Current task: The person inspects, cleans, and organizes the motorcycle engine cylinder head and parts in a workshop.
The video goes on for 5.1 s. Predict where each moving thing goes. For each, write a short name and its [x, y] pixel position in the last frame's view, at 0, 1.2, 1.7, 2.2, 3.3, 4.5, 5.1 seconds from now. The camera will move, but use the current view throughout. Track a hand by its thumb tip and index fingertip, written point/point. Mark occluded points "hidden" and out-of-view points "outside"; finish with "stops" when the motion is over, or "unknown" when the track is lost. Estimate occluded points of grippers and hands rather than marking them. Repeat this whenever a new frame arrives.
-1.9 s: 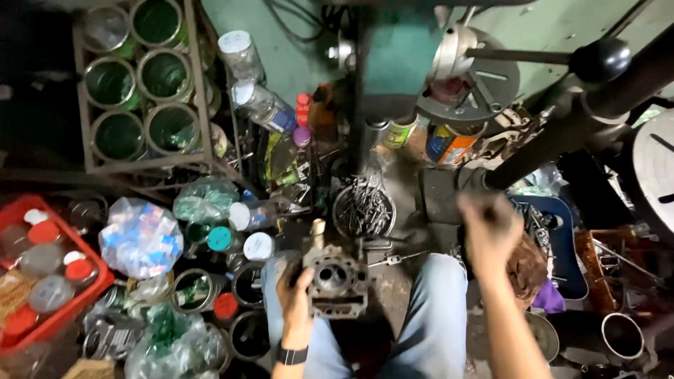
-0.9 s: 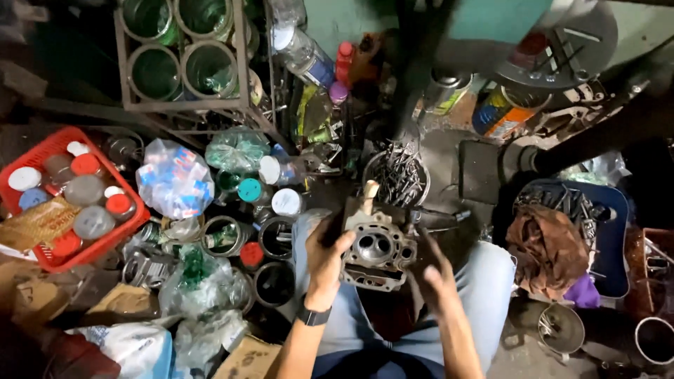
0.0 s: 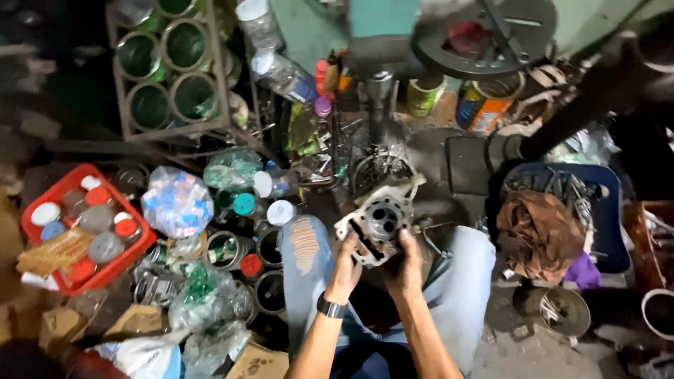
metal motorcycle cylinder head: [379, 223] [316, 239] [327, 234] [310, 221] [321, 216] [322, 227] [317, 210]
brown cloth rag: [539, 234] [539, 234] [587, 188] [474, 219] [365, 266] [374, 245] [372, 260]
left hand: [351, 234]/[361, 230] [282, 251]/[289, 234] [295, 241]/[309, 224] [276, 233]/[285, 220] [312, 258]/[278, 200] [299, 240]/[294, 205] [317, 240]/[281, 196]
right hand: [406, 233]/[393, 222] [574, 218]/[582, 237] [663, 161]/[658, 157] [589, 207]/[593, 142] [362, 264]/[344, 239] [378, 258]/[339, 238] [371, 261]/[346, 226]

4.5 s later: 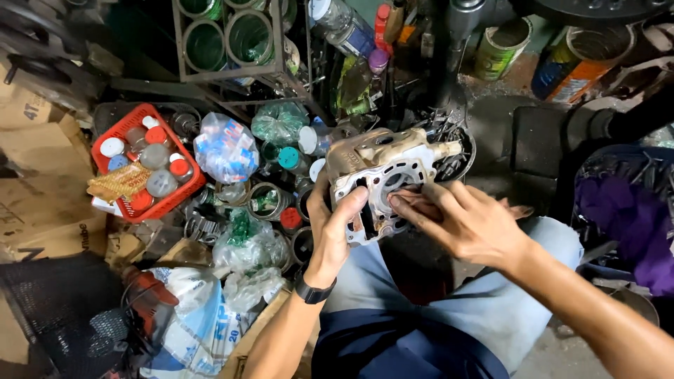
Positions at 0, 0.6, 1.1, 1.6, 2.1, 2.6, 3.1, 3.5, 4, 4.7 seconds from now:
metal motorcycle cylinder head: [381, 184] [378, 165] [377, 162] [367, 173] [373, 167] [381, 173] [375, 175] [377, 163] [387, 161] [388, 173]
brown cloth rag: [432, 211] [425, 227] [429, 250] [456, 226] [424, 242] [407, 229] [436, 210] [419, 218] [407, 235] [424, 254]
left hand: [358, 193]/[353, 159] [377, 196]/[341, 147] [361, 191]/[334, 143] [331, 191]/[334, 157] [360, 193]/[340, 151] [374, 205]/[343, 156] [358, 194]/[341, 151] [381, 202]/[337, 149] [392, 195]/[348, 148] [386, 201]/[352, 167]
right hand: [435, 225]/[397, 198] [425, 228]/[404, 187] [455, 220]/[454, 203] [479, 227]/[483, 225] [419, 234]/[429, 227] [406, 233]/[397, 213] [438, 221]/[425, 207] [423, 235]/[414, 203] [411, 219]/[412, 196] [482, 202]/[453, 193]

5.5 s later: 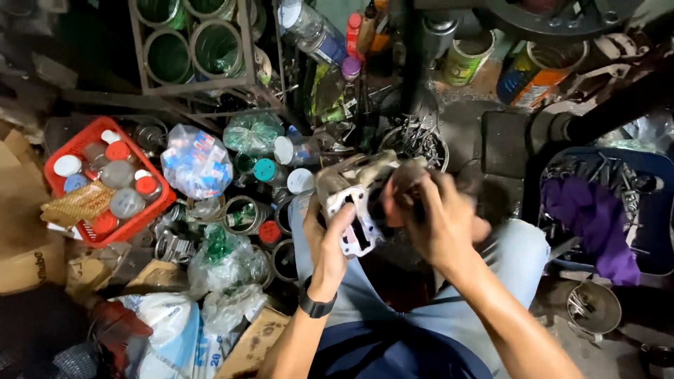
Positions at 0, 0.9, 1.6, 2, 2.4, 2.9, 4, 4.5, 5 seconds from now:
metal motorcycle cylinder head: [356, 200] [367, 190] [373, 181] [373, 180] [330, 202] [307, 211] hidden hidden hidden
brown cloth rag: [409, 200] [450, 193] [396, 247] [408, 233] [488, 238] [464, 226] [457, 229] [486, 248] [449, 236]
left hand: [346, 208]/[338, 184] [356, 204]/[336, 174] [382, 216]/[324, 175] [383, 211]/[330, 171] [277, 198]/[299, 182] [249, 207]/[274, 191] [399, 210]/[377, 192] [403, 228]/[393, 211] [400, 225]/[388, 201]
right hand: [408, 204]/[418, 175] [544, 200]/[478, 172] [389, 230]/[395, 198] [423, 196]/[410, 194] [529, 225]/[518, 211] [501, 207]/[486, 199] [511, 228]/[511, 217] [524, 248]/[532, 237] [487, 244]/[494, 235]

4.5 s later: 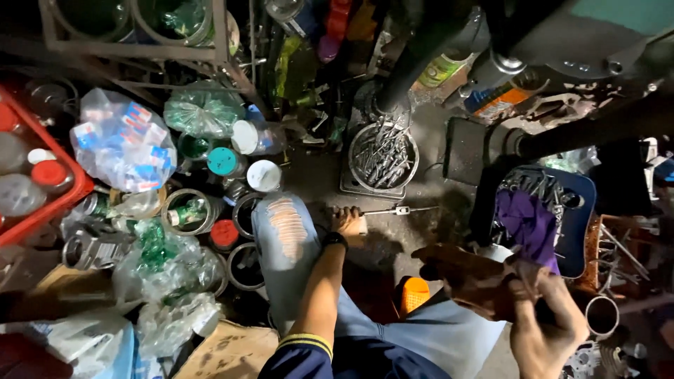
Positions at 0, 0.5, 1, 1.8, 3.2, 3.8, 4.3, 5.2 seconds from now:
brown cloth rag: [479, 279] [440, 261] [405, 242] [414, 231] [402, 241] [401, 258] [404, 263] [412, 245]
engine valve with dark stem: hidden hidden hidden hidden [429, 245] [431, 279] [424, 280] [438, 261]
left hand: [366, 226]/[357, 208] [362, 222]/[351, 197] [397, 228]/[396, 219] [402, 223]/[390, 222] [389, 240]/[391, 227] [402, 273]/[388, 259] [405, 279]/[389, 264] [395, 250]/[390, 235]
right hand: [517, 283]/[525, 274] [477, 272]/[485, 265] [420, 227]/[428, 218] [413, 202]/[411, 200] [448, 249]/[443, 241] [470, 290]/[458, 274] [471, 298]/[453, 275] [455, 270]/[448, 264]

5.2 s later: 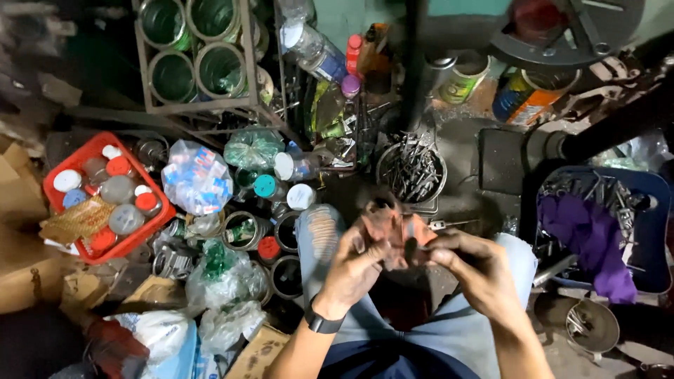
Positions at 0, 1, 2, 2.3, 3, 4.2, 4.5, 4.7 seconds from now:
brown cloth rag: [394, 234] [441, 254] [406, 234] [411, 247] [405, 231] [403, 223] [401, 231] [411, 234]
engine valve with dark stem: [423, 251] [457, 215] [441, 240] [429, 250] [422, 254] [428, 271] [419, 252] [407, 246]
left hand: [377, 238]/[375, 226] [410, 258]/[404, 254] [394, 238]/[402, 235] [406, 249]/[412, 233] [401, 249]/[398, 243] [368, 220]/[374, 207] [379, 219]/[390, 215] [375, 219]/[394, 219]
right hand: [438, 257]/[435, 253] [467, 216]/[467, 215] [458, 243]/[456, 234] [451, 252]/[447, 242] [458, 273]/[436, 249] [437, 279]/[431, 266] [466, 271]/[465, 257] [453, 265]/[453, 250]

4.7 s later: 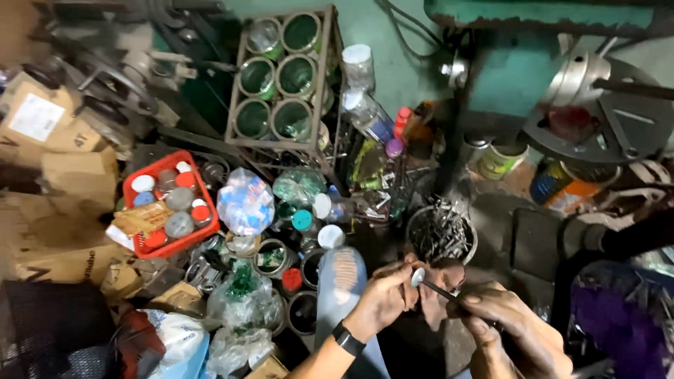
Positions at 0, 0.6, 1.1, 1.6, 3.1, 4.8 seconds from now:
brown cloth rag: [437, 286] [422, 291] [421, 289] [412, 280] [411, 257] hidden
engine valve with dark stem: [434, 287] [415, 277] [420, 272] [452, 274] [521, 302] [598, 147]
left hand: [405, 265]/[423, 269] [397, 270]/[415, 272] [395, 268]/[404, 286] [400, 269]/[416, 262] [388, 256]/[410, 256] unknown
right hand: [474, 312]/[475, 299] [445, 309]/[447, 293] [458, 297]/[465, 290] [458, 282]/[462, 285] [547, 322]/[543, 307] [575, 179]/[597, 146]

